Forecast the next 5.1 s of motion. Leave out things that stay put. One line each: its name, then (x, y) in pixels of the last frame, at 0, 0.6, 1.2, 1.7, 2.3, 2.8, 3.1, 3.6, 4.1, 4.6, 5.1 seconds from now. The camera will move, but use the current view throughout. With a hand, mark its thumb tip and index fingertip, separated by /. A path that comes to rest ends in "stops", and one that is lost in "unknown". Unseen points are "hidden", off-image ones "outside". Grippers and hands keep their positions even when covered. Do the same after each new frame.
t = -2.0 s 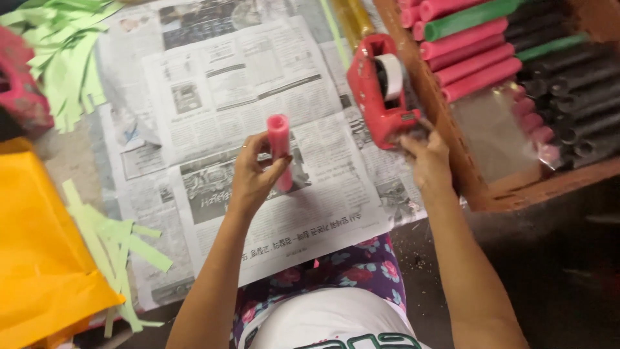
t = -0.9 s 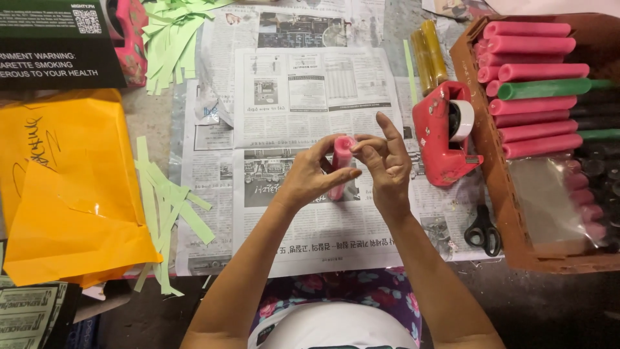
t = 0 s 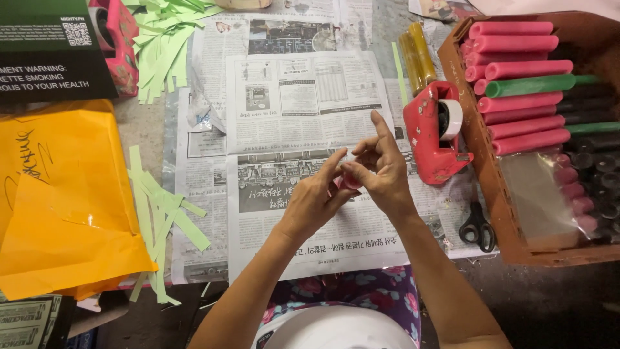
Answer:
pink candle: (348, 182) (344, 176) (346, 176) (347, 175) (347, 173) (354, 169) (363, 179) (356, 182) (377, 167) (362, 163) (365, 165)
left hand: (353, 194)/(345, 151) (352, 189)/(349, 163) (355, 185)/(348, 161) (360, 177)/(342, 159) (367, 175)/(352, 149) (367, 172)/(364, 150) (374, 191)/(364, 157) (366, 196)/(362, 170) (326, 216)/(314, 179) (378, 167)/(361, 142) (377, 171)/(367, 146)
right hand: (345, 165)/(376, 114) (439, 138)/(457, 114) (467, 148)/(491, 125) (434, 184)/(453, 173) (380, 164)/(392, 131) (360, 160)/(391, 122) (364, 159)/(386, 123) (380, 197)/(375, 189) (374, 167)/(410, 134) (380, 175)/(411, 139) (456, 148)/(481, 124)

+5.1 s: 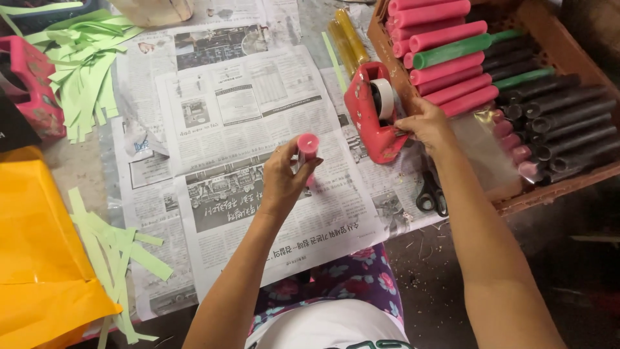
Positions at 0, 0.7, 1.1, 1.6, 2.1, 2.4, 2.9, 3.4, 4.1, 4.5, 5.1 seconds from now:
pink candle: (308, 158) (304, 153) (300, 152) (304, 153) (316, 160) (308, 158) (313, 156) (312, 154) (311, 154) (322, 152) (318, 160)
left hand: (321, 162)/(306, 139) (316, 151)/(299, 128) (315, 150)/(302, 123) (319, 145)/(310, 120) (325, 171)/(304, 128) (319, 168)/(310, 142) (328, 161)/(313, 141) (326, 149)/(304, 127) (330, 154)/(312, 121) (335, 154)/(329, 136) (323, 168)/(322, 141)
right hand: (397, 123)/(417, 96) (391, 170)/(409, 155) (327, 130)/(333, 95) (317, 130)/(336, 91) (312, 136)/(325, 94) (389, 106)/(405, 71) (403, 124)/(420, 96) (392, 166)/(411, 154) (335, 134)/(348, 99) (319, 137)/(351, 93) (314, 134)/(304, 127)

